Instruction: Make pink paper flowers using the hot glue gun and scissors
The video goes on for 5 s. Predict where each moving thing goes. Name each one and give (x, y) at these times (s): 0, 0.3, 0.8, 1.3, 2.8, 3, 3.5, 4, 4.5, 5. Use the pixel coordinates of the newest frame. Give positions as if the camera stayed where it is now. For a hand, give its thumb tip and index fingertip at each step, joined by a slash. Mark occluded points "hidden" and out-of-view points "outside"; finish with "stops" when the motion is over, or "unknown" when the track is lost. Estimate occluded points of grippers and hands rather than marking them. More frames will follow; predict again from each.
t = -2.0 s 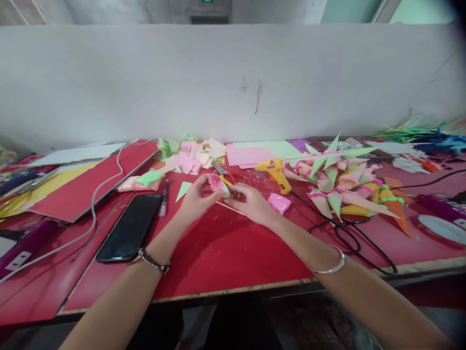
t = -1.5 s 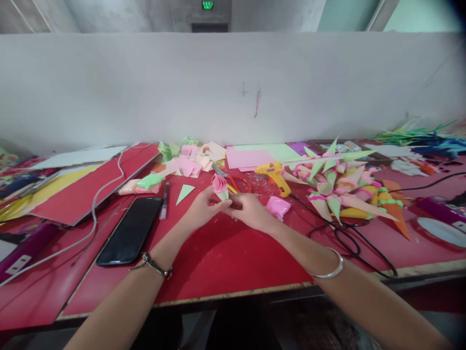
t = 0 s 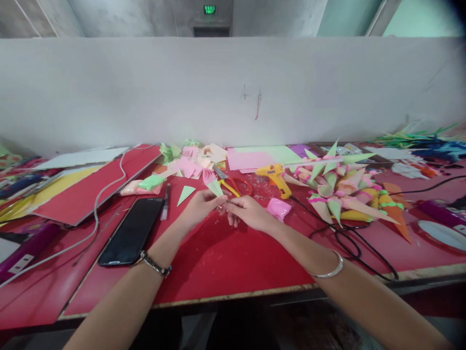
pink paper flower in green cone: (213, 186) (214, 186) (213, 186) (226, 191) (229, 187) (229, 187) (231, 180) (231, 180) (221, 189) (221, 188)
left hand: (228, 199)/(231, 197) (226, 199)/(229, 197) (226, 198)/(229, 197) (230, 206)/(234, 204) (229, 207)/(227, 218) (229, 207)/(227, 219) (223, 209)/(228, 208) (205, 204)/(224, 199) (225, 196)/(227, 194) (229, 199)/(232, 199)
right hand: (223, 204)/(223, 216) (223, 204)/(225, 216) (223, 204)/(224, 216) (226, 201)/(222, 193) (227, 200)/(225, 203) (227, 202)/(224, 206) (228, 198)/(224, 201) (228, 198)/(226, 202) (222, 211)/(226, 218) (223, 212)/(226, 220)

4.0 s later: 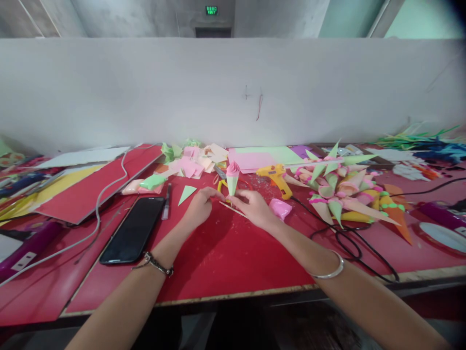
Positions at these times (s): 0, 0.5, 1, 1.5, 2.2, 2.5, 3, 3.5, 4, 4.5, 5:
pink paper flower in green cone: (232, 180) (222, 189) (222, 188) (219, 187) (215, 185) (214, 188) (211, 192) (217, 191) (219, 207) (227, 210) (221, 216)
left hand: (206, 204)/(225, 199) (227, 196)/(228, 194) (230, 199)/(233, 199) (230, 198)/(231, 201) (228, 197)/(231, 199) (219, 187)/(224, 188) (208, 179)/(211, 178) (195, 176)/(201, 173) (195, 195)/(213, 189) (198, 197)/(213, 193) (203, 196)/(214, 195)
right hand: (229, 198)/(227, 202) (223, 211)/(227, 218) (224, 212)/(227, 220) (224, 211)/(227, 218) (224, 207)/(227, 216) (224, 209)/(227, 218) (225, 208)/(227, 220) (226, 203)/(229, 218) (227, 218)/(242, 225) (226, 221)/(240, 228) (282, 208)/(272, 208)

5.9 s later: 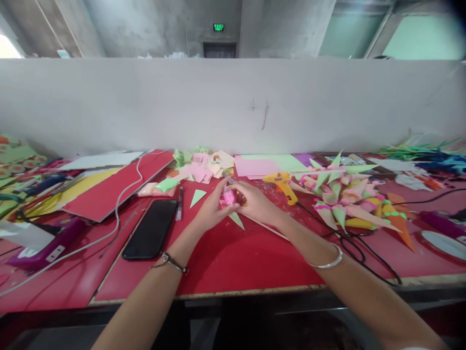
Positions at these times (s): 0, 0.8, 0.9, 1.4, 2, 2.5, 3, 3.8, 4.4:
pink clay packet: (229, 197) (228, 202) (229, 203) (234, 209) (239, 205) (234, 203) (235, 205) (227, 201) (202, 206)
left hand: (238, 206)/(232, 179) (229, 207)/(231, 192) (230, 208)/(232, 191) (233, 208)/(237, 193) (239, 205)/(239, 189) (231, 204)/(233, 189) (230, 203)/(235, 191) (225, 203)/(227, 191) (232, 201)/(234, 187)
right hand: (231, 206)/(228, 195) (235, 200)/(231, 198) (234, 202)/(230, 197) (234, 210)/(232, 210) (239, 196)/(242, 204) (237, 204)/(235, 207) (234, 209)/(236, 211) (245, 189)/(248, 189) (240, 194)/(237, 192)

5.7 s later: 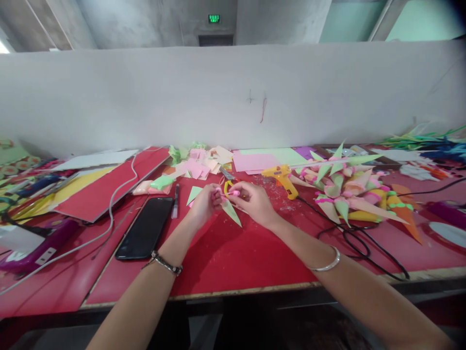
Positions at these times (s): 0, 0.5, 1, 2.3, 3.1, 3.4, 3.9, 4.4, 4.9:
left hand: (220, 189)/(218, 193) (227, 198)/(231, 196) (231, 192)/(224, 204) (227, 194)/(232, 195) (223, 185)/(228, 196) (233, 191)/(232, 202) (235, 195)/(229, 207) (230, 194)/(218, 209) (212, 183)/(212, 174)
right hand: (231, 195)/(230, 192) (232, 194)/(233, 194) (234, 192)/(231, 188) (237, 187)/(235, 186) (235, 188)/(234, 191) (232, 196)/(227, 191) (232, 199)/(226, 197) (229, 200)/(229, 200) (240, 184)/(239, 186)

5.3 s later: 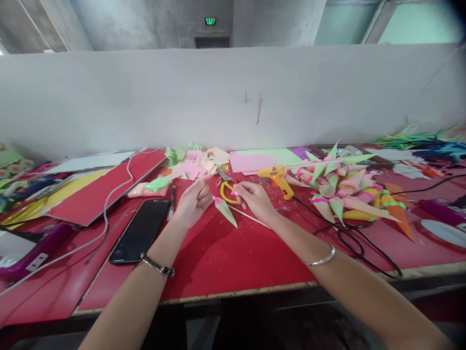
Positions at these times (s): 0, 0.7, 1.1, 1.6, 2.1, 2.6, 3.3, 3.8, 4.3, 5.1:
small piece of pink clay: (235, 194) (234, 194) (233, 195) (228, 192) (227, 189) (233, 195) (230, 189) (227, 192) (236, 192) (233, 191)
left hand: (206, 182)/(210, 178) (209, 185)/(211, 183) (214, 188)/(217, 187) (216, 187)/(218, 188) (216, 187)/(219, 188) (218, 197)/(219, 190) (214, 203)/(218, 191) stops

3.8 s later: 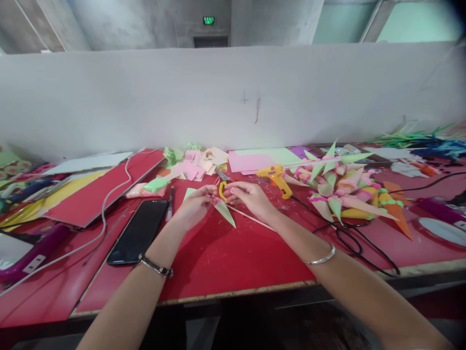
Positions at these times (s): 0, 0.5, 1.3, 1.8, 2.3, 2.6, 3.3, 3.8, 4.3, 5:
small piece of pink clay: (226, 192) (234, 191) (231, 191) (230, 189) (236, 190) (232, 189) (227, 188) (230, 191) (225, 192) (224, 202)
left hand: (214, 202)/(217, 190) (215, 202)/(217, 191) (215, 202)/(218, 191) (216, 202)/(218, 191) (215, 202)/(218, 191) (215, 202)/(218, 192) (216, 201)/(218, 192) (216, 201)/(218, 193) (216, 202)/(219, 194) (223, 207)/(217, 209)
right hand: (230, 188)/(228, 191) (232, 186)/(229, 195) (232, 186)/(229, 189) (234, 188)/(231, 184) (234, 185)/(233, 191) (234, 187)/(230, 187) (233, 187)/(230, 186) (229, 189)/(230, 195) (227, 194)/(227, 193) (228, 203)/(222, 206)

